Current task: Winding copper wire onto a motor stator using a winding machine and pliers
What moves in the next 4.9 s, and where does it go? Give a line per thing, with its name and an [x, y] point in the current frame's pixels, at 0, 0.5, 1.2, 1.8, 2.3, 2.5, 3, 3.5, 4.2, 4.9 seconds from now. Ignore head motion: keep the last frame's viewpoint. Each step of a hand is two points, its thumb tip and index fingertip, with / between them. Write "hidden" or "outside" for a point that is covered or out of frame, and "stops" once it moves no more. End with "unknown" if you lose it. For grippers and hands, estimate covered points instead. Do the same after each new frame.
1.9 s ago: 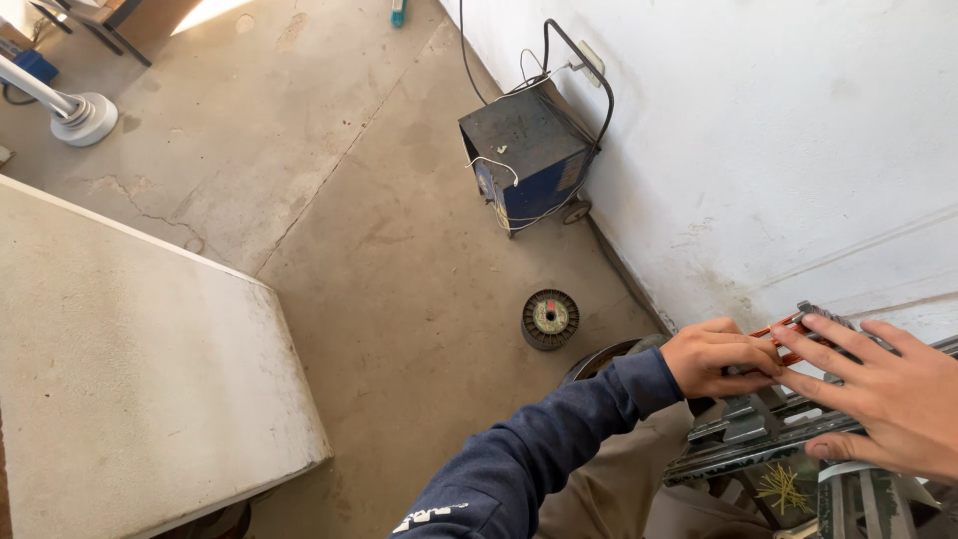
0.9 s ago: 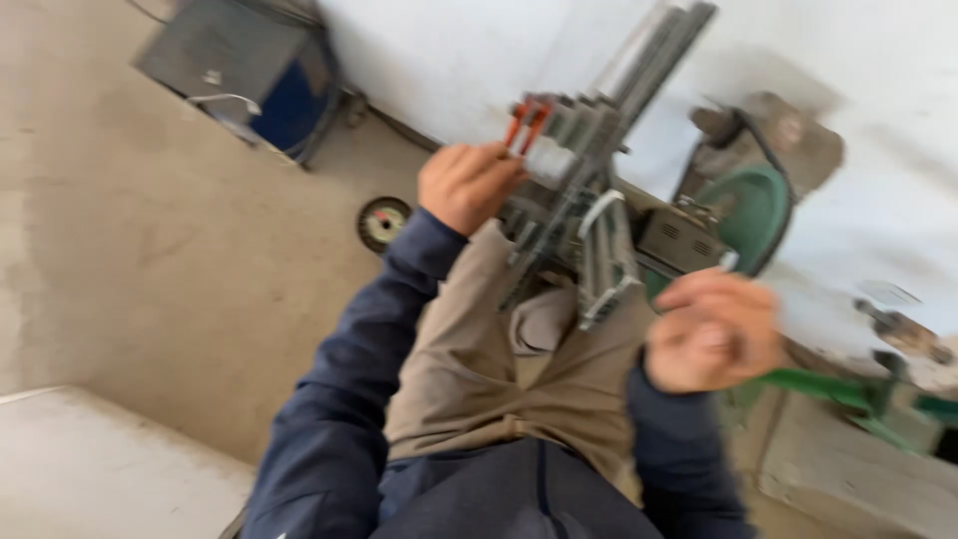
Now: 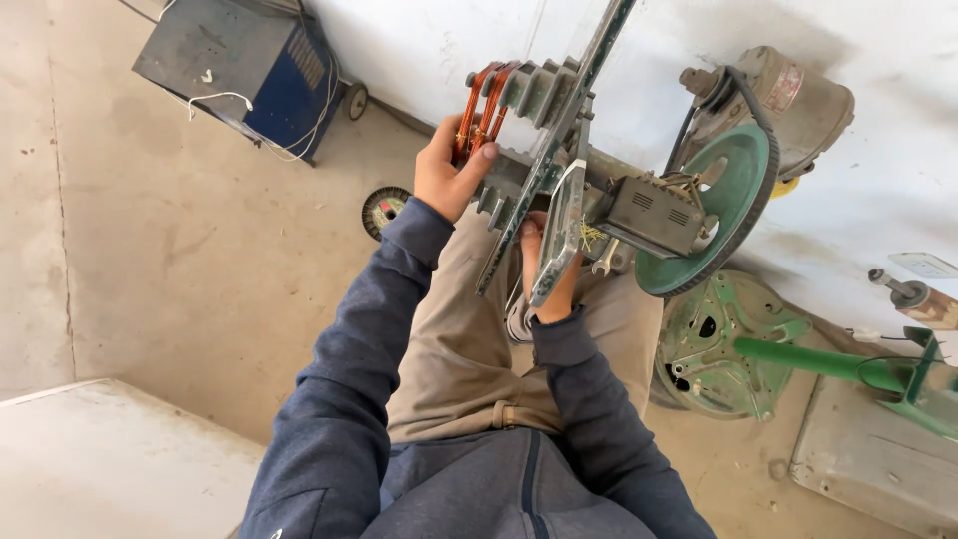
left hand: [496, 151]/[473, 116] [490, 173]/[497, 138] [377, 222]/[388, 219] [432, 219]/[429, 210] [428, 57]/[427, 54] [365, 156]/[366, 160] [440, 111]/[442, 113] [442, 142]/[444, 133] [437, 154]/[450, 143] [440, 128]/[449, 149]
right hand: [530, 222]/[534, 214] [578, 219]/[569, 217] [494, 319]/[490, 314] stops

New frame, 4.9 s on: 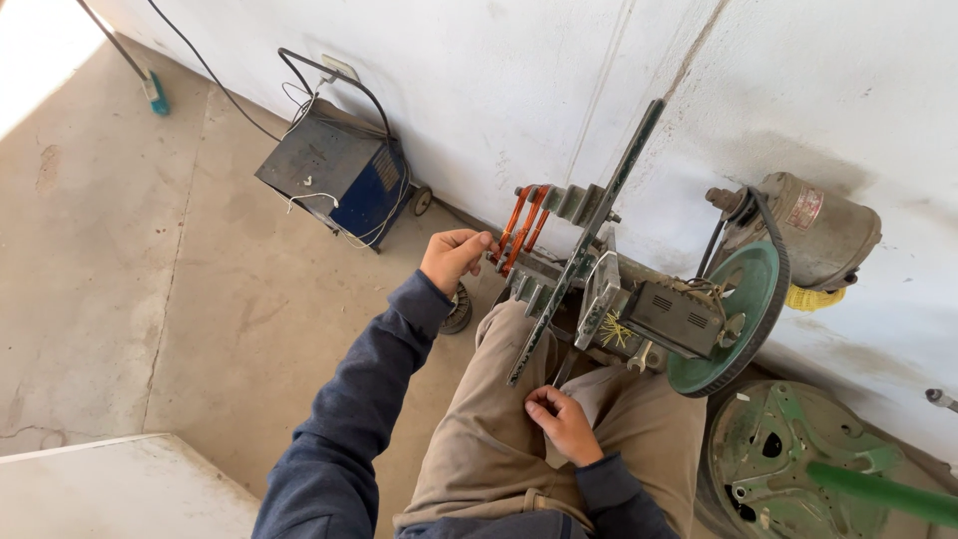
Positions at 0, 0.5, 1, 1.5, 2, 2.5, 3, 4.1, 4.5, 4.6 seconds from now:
silver wrench: [641, 356] [641, 356] [641, 356] [641, 356] [641, 356] [641, 356] [647, 373] [585, 349] [585, 363] [582, 360]
left hand: [488, 234]/[495, 251] [480, 231]/[490, 248] [489, 226]/[479, 243] [487, 250]/[485, 253] [499, 253]/[500, 251] [494, 266]/[494, 256] [512, 326]/[501, 295] [558, 321]/[567, 305] [564, 310]/[572, 298] [564, 308]/[571, 297]
right hand: [528, 405]/[526, 406] [527, 405]/[525, 405] [526, 404]/[525, 406] [527, 406]/[526, 407] [550, 398]/[552, 393] [653, 366]/[666, 370] [650, 394]/[652, 384] [569, 363]/[582, 331] [601, 347]/[562, 355] [595, 344]/[561, 359]

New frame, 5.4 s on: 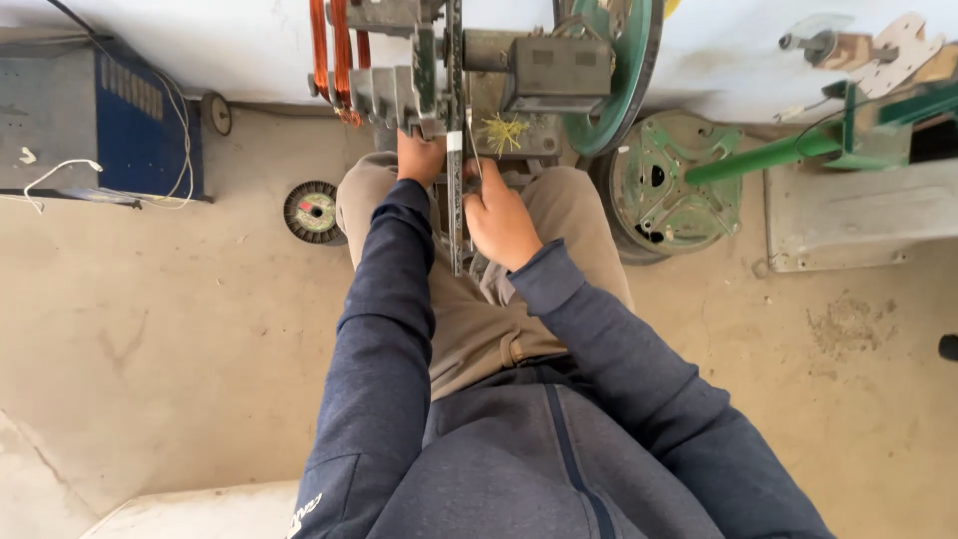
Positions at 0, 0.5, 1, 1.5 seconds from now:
stepped winding form with copper coils: [416, 72] [405, 80] [415, 117] [431, 132]
left hand: [435, 113]/[434, 105] [439, 124]/[443, 126] [450, 169]/[442, 166] [449, 154]/[444, 173]
right hand: [469, 197]/[462, 176] [469, 195]/[456, 190] [451, 139]/[449, 135] [472, 128]/[468, 119]

